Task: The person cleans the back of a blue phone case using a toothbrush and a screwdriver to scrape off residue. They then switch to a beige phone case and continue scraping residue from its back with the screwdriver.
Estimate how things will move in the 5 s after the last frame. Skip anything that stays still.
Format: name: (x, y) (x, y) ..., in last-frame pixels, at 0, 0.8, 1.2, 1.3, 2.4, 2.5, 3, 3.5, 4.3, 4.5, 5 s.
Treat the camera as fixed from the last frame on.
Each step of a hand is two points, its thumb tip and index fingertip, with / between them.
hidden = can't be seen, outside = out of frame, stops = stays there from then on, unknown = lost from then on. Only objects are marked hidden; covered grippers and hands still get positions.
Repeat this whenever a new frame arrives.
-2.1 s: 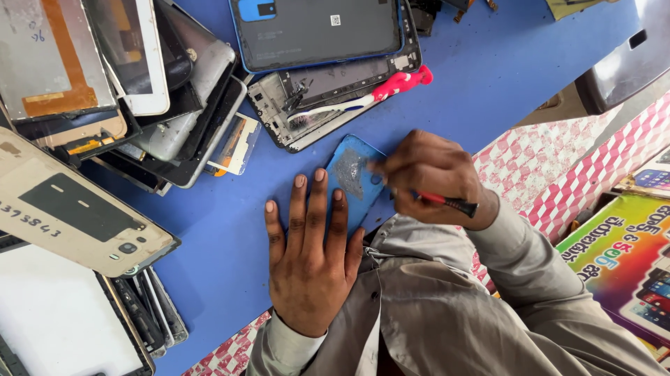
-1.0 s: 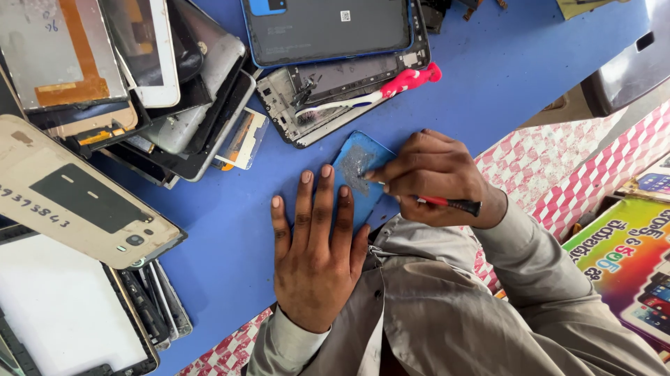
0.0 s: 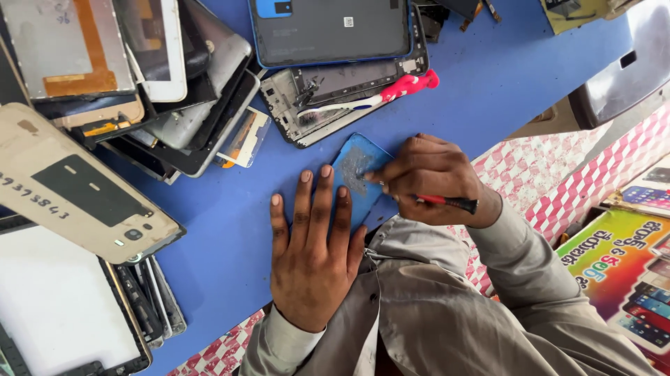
right hand: (394, 188)/(397, 192) (396, 171)/(398, 177) (398, 172)/(400, 178) (397, 189)/(396, 191) (399, 185)/(400, 188) (402, 191)/(402, 197) (406, 175)/(409, 182) (414, 174)/(412, 182) (408, 186)/(410, 192) (404, 185)/(407, 189) (400, 192)/(401, 201)

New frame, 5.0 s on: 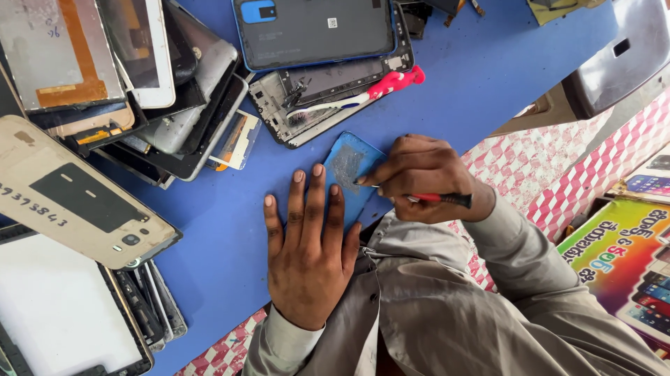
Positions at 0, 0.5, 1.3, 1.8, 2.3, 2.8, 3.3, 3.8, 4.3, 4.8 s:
red and black screwdriver: (423, 196) (427, 194) (416, 198) (415, 203) (410, 205) (418, 210) (421, 210) (420, 212) (420, 208) (418, 202)
left hand: (356, 223)/(333, 189) (356, 223)/(333, 188) (361, 225)/(335, 185) (361, 226)/(311, 184) (357, 236)/(310, 186) (357, 239)/(311, 189) (357, 242)/(311, 195) (356, 243)/(313, 197) (356, 240)/(319, 197) (357, 240)/(319, 195)
right hand: (389, 186)/(390, 195) (389, 185)/(393, 194) (384, 183)/(387, 185) (383, 192)/(381, 193) (377, 192)/(374, 194) (383, 206)/(381, 208) (387, 201)/(384, 204) (386, 208)/(385, 213) (385, 201)/(382, 206) (387, 191)/(386, 193)

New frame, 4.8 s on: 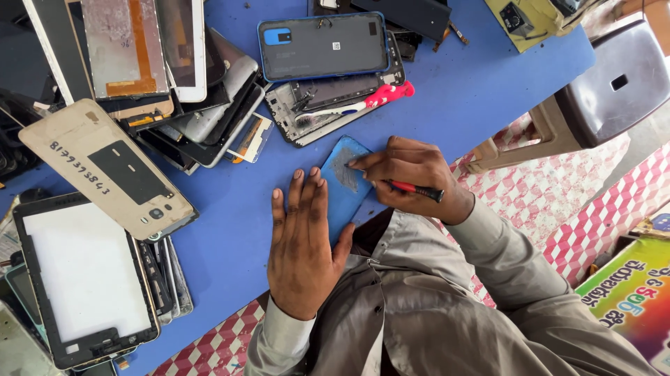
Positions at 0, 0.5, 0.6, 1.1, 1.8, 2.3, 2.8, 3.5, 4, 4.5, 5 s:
red and black screwdriver: (402, 186) (405, 186) (409, 186) (417, 178) (411, 188) (408, 185) (403, 185) (401, 193) (393, 195) (396, 193) (412, 198)
right hand: (376, 178)/(374, 176) (380, 181)/(379, 182) (378, 181)/(378, 184) (390, 174)/(388, 173) (386, 182)/(381, 182) (382, 178)/(379, 176) (376, 181)/(375, 178) (375, 191)/(369, 189) (368, 189)/(359, 182) (370, 189)/(361, 181) (383, 203)/(383, 205)

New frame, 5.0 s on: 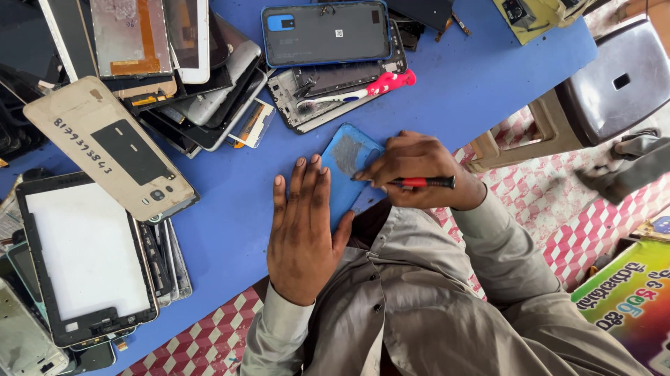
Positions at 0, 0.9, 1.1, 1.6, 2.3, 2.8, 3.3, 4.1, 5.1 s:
red and black screwdriver: (411, 182) (414, 172) (412, 175) (400, 171) (417, 171) (414, 174) (415, 175) (415, 172) (443, 189)
left hand: (349, 210)/(320, 166) (352, 211)/(321, 167) (352, 211)/(321, 168) (352, 211)/(321, 168) (352, 213)/(322, 169) (353, 212)/(322, 169) (353, 213)/(323, 170) (353, 215)/(322, 171) (362, 220)/(329, 179)
right hand: (383, 187)/(382, 188) (388, 164)/(386, 166) (385, 173)/(382, 174) (373, 166)/(370, 161) (386, 167)/(386, 169) (383, 174)/(382, 172) (385, 174)/(385, 174) (392, 162)/(385, 158) (408, 191)/(417, 185)

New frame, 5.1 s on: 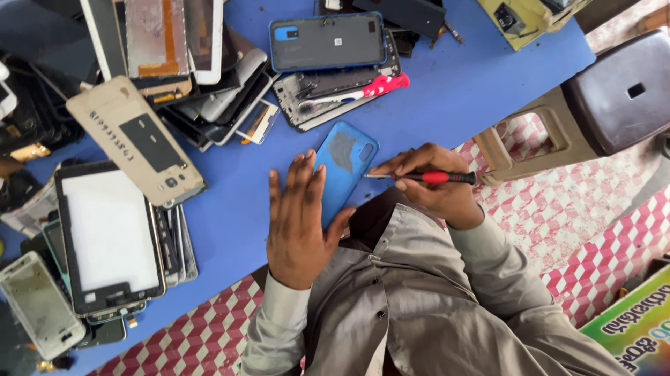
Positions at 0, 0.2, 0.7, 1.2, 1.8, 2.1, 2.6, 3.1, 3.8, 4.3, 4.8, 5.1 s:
red and black screwdriver: (427, 178) (425, 208) (413, 257) (370, 283) (392, 262) (391, 244) (393, 235) (399, 243) (371, 284) (465, 193) (344, 169) (267, 180)
left hand: (351, 206)/(319, 165) (349, 226)/(330, 203) (352, 279)/(345, 277) (315, 312)/(309, 315) (265, 322)/(258, 320) (235, 307)/(234, 309) (229, 292)/(224, 294) (178, 328)/(194, 278) (335, 301)/(333, 282) (256, 296)/(256, 300) (240, 264)/(228, 264) (262, 232)/(243, 222)
right hand: (395, 180)/(403, 174) (400, 215)/(405, 207) (387, 271)/(385, 261) (354, 301)/(352, 292) (376, 280)/(376, 271) (378, 258)/(377, 249) (377, 251)/(379, 242) (398, 269)/(374, 241) (357, 306)/(342, 295) (451, 194)/(440, 184) (334, 175)/(336, 160) (272, 189)/(254, 184)

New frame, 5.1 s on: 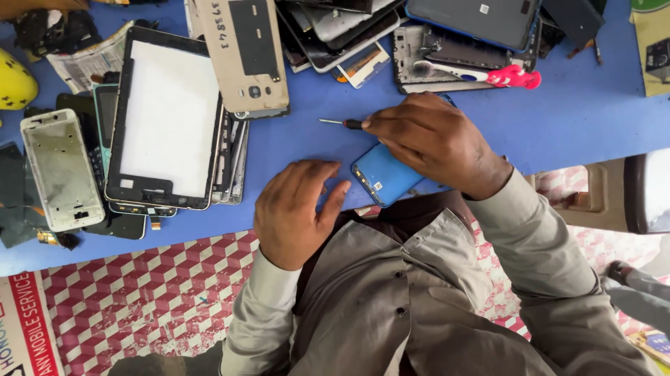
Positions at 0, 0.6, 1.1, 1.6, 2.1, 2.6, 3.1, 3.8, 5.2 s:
blue phone back cover: (408, 153) (408, 153) (414, 150) (313, 175) (152, 129) (142, 129) stops
red and black screwdriver: (382, 128) (464, 133) (499, 132) (499, 138) (487, 142) (485, 139) (484, 139) (490, 139) (484, 118)
beige phone back cover with handwritten number: (244, 35) (244, 35) (244, 35) (244, 35) (244, 35) (244, 35) (242, 45) (218, 32) (347, 119)
left hand: (348, 183)/(333, 165) (315, 186)/(296, 145) (401, 208)/(367, 152) (310, 243)/(249, 224) (192, 184)/(98, 180) (303, 76)/(189, 39) (303, 73)/(183, 38) (305, 90)/(204, 41) (394, 166)/(380, 108)
right hand: (379, 141)/(369, 128) (464, 140)/(465, 138) (509, 148)/(498, 144) (511, 155)/(499, 152) (503, 157)/(490, 153) (502, 156)/(489, 150) (502, 154)/(488, 151) (504, 154)/(491, 145) (459, 143)/(462, 128)

